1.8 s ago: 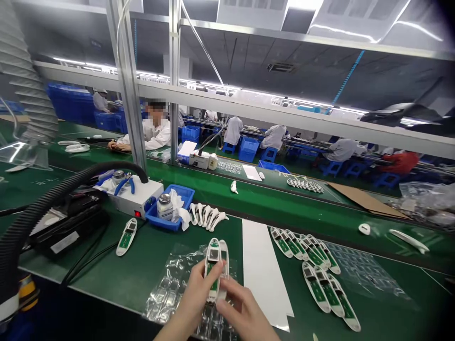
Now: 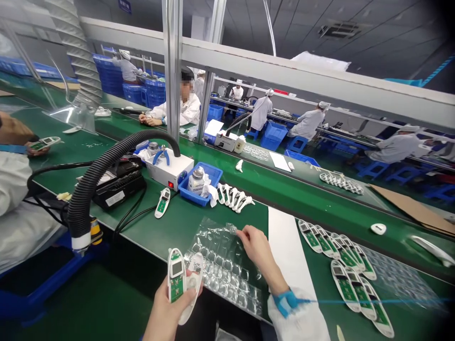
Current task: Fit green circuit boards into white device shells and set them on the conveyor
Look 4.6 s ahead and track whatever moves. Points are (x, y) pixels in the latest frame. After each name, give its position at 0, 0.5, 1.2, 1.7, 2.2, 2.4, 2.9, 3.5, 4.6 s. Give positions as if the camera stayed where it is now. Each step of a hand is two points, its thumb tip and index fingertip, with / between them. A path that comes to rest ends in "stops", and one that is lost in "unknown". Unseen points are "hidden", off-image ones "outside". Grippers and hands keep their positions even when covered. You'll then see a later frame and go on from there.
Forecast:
white device shell with green circuit board: (176, 275) (184, 278) (211, 284) (211, 287) (193, 293) (167, 297) (35, 311) (56, 299) (98, 320)
white front cover with buttons: (193, 284) (203, 286) (226, 298) (225, 299) (208, 302) (181, 295) (78, 282) (80, 284) (138, 316)
small clear display lens: hidden (246, 272) (240, 275) (229, 277) (210, 278) (182, 277) (73, 273) (77, 273) (142, 289)
left hand: (198, 281)/(192, 272) (210, 285)/(197, 270) (232, 300)/(224, 292) (232, 300)/(224, 293) (214, 301)/(209, 288) (184, 305)/(183, 292) (21, 300)/(58, 295) (44, 288)/(72, 286) (99, 300)/(116, 289)
right hand: (238, 231)/(245, 241) (249, 268)/(251, 273) (244, 273)/(246, 288) (233, 272)/(239, 283) (213, 282)/(217, 282) (180, 289)/(178, 304) (71, 270)/(79, 281) (85, 268)/(83, 286) (151, 307)/(129, 319)

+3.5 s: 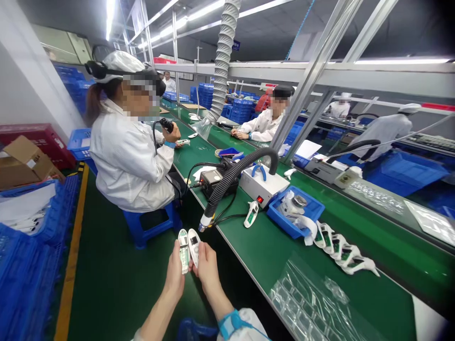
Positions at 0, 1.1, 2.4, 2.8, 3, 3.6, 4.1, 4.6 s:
white device shell with green circuit board: (183, 251) (224, 293) outside outside outside outside outside outside
white front cover with buttons: (194, 249) (258, 317) outside outside outside outside outside outside
small clear display lens: (193, 240) (251, 291) hidden hidden hidden outside outside outside
left hand: (181, 239)/(190, 247) (218, 275)/(222, 272) unknown
right hand: (200, 239)/(193, 251) (263, 318)/(240, 311) outside outside outside outside outside outside

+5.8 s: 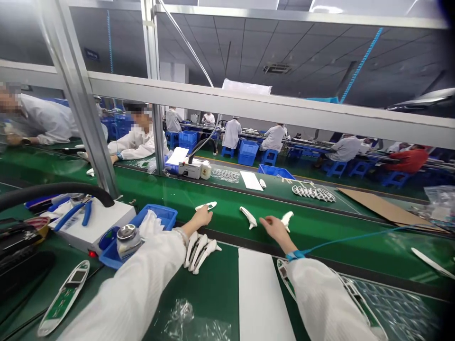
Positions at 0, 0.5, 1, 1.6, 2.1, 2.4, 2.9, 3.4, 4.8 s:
white device shell with green circuit board: (248, 217) (236, 216) outside hidden hidden hidden outside hidden hidden
white front cover with buttons: (206, 207) (212, 202) outside outside outside outside outside outside hidden
left hand: (214, 213)/(210, 211) (218, 208)/(215, 206) outside/(232, 334) outside outside outside outside outside outside
right hand: (261, 219)/(264, 220) (245, 221)/(242, 212) (244, 305)/(225, 281) outside outside outside outside outside outside

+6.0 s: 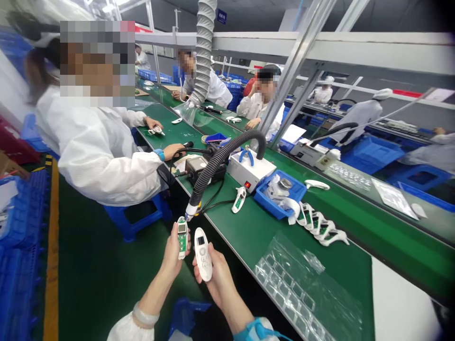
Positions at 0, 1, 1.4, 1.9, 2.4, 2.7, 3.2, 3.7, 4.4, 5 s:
white device shell with green circuit board: (182, 238) (215, 287) (254, 294) outside outside outside outside outside outside outside
white front cover with buttons: (203, 254) (241, 304) (260, 296) outside outside outside outside outside outside outside
small clear display lens: (200, 241) (255, 286) hidden hidden hidden hidden outside outside outside hidden
left hand: (179, 224)/(190, 233) (229, 277)/(228, 268) (280, 307)/(268, 288) unknown
right hand: (210, 240)/(198, 254) (264, 311)/(242, 298) (278, 326)/(263, 293) outside outside (405, 317)/(400, 314) (454, 332)/(453, 340) outside outside outside

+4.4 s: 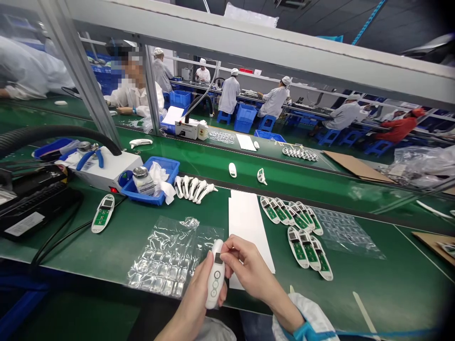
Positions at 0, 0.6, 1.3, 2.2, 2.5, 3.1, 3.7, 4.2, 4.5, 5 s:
white device shell with green circuit board: (214, 274) (215, 273) (269, 172) (246, 170) stops
white front cover with buttons: (216, 275) (217, 275) (269, 171) (245, 169) stops
white device shell with green circuit board: (262, 176) (262, 176) (262, 176) (263, 163) (241, 259) outside outside outside outside outside
white front cover with buttons: (232, 170) (232, 170) (232, 170) (229, 167) (237, 276) outside outside outside outside outside
small clear display lens: hidden hidden hidden hidden hidden hidden hidden (184, 264) (170, 284) (145, 300)
left hand: (211, 250)/(228, 277) (216, 260)/(222, 276) (212, 177)/(211, 176) (231, 177)/(229, 177) (238, 274)/(237, 270) outside outside (127, 336)/(141, 322) (136, 333)/(145, 329) (144, 331)/(152, 327)
right hand: (222, 254)/(224, 261) (215, 265)/(212, 255) (258, 169)/(259, 169) (254, 169)/(251, 181) (237, 213)/(228, 217) (182, 283)/(182, 296) (188, 227)/(188, 230) (186, 262)/(186, 270) (173, 280)/(173, 293) (153, 295)/(153, 310)

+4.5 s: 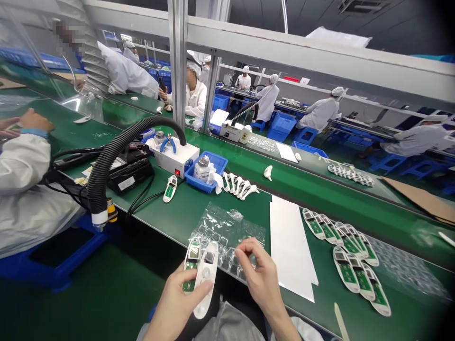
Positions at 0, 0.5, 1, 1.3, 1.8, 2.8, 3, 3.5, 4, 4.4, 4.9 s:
white device shell with green circuit board: (191, 266) (196, 265) (188, 266) (156, 268) (51, 283) (94, 263) (107, 275) (123, 279) (146, 271) (176, 263) (234, 284)
white front cover with buttons: (205, 279) (213, 279) (202, 282) (161, 277) (74, 256) (110, 265) (121, 273) (146, 272) (159, 268) (182, 259) (252, 281)
small clear display lens: (236, 252) (218, 257) (208, 262) (183, 255) (89, 243) (130, 251) (147, 255) (165, 254) (173, 254) hidden hidden
left hand: (212, 278)/(213, 279) (217, 279)/(220, 280) (210, 278)/(213, 283) (183, 279)/(182, 283) (46, 272)/(76, 262) (92, 251)/(115, 249) (105, 263)/(127, 260) (122, 267)/(137, 257) (158, 263)/(160, 255) (185, 263)/(183, 253) unknown
right hand: (239, 250)/(238, 259) (224, 255)/(225, 267) (211, 262)/(219, 263) (176, 266)/(175, 267) (100, 230)/(97, 251) (141, 247)/(133, 264) (157, 260)/(144, 273) (174, 266)/(159, 272) (172, 283)/(168, 262) (177, 286)/(175, 262) (239, 277)/(221, 264)

